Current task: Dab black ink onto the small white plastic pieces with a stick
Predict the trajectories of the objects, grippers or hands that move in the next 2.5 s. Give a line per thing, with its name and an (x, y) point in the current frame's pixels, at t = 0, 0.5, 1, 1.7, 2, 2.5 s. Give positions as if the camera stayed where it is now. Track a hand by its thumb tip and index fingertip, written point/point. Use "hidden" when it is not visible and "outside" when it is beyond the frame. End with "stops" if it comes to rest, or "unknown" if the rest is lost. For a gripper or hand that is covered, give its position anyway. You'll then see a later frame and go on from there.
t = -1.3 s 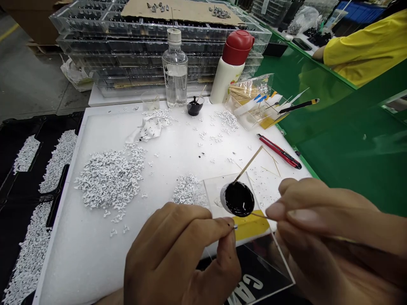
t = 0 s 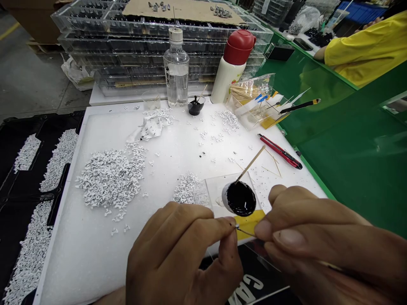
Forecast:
thin wooden stick: (296, 251) (295, 252) (312, 230) (309, 230) (291, 249) (293, 249)
left hand: (226, 222)/(228, 231) (235, 220)/(228, 227) (230, 224)/(229, 234) (231, 221)/(228, 231) (232, 227)/(225, 234) (217, 221)/(228, 230)

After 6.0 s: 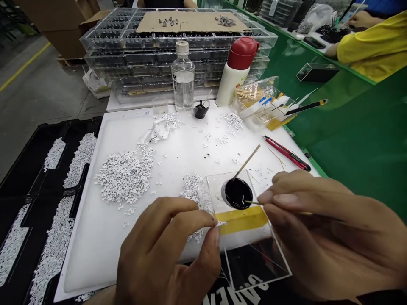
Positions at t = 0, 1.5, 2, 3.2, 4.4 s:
thin wooden stick: (296, 212) hidden (276, 230) (297, 217) (274, 228)
small white plastic piece: (221, 224) (230, 221) stops
left hand: (200, 222)/(210, 227) (209, 217)/(221, 226) (217, 217)/(222, 226) (207, 217)/(221, 224) (210, 217)/(220, 221)

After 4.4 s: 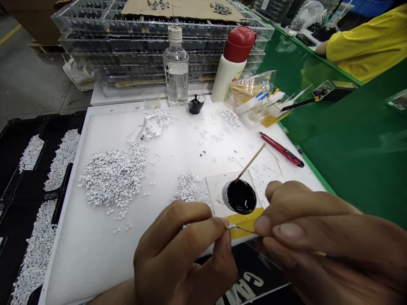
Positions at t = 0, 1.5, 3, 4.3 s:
thin wooden stick: hidden (295, 211) (308, 249) hidden
left hand: (209, 222)/(221, 228) (248, 228)/(234, 217) (210, 221)/(222, 229) (211, 223)/(225, 230)

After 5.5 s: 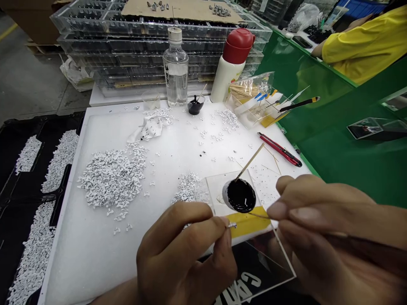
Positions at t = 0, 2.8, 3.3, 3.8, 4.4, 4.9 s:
thin wooden stick: (312, 228) hidden hidden (298, 250) (295, 248) (294, 248)
left hand: (207, 222)/(221, 232) (212, 223)/(228, 229) (212, 222)/(229, 228) (210, 222)/(227, 225) stops

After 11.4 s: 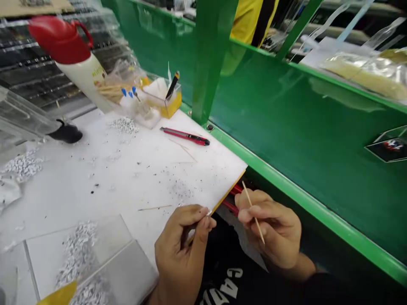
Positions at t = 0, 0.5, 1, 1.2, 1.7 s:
thin wooden stick: (254, 213) (244, 219) (234, 226) (234, 232) (246, 234)
left hand: (204, 217)/(208, 214) (206, 222)/(208, 219) (208, 223)/(208, 221) (207, 224)/(207, 225) (207, 223)/(206, 226)

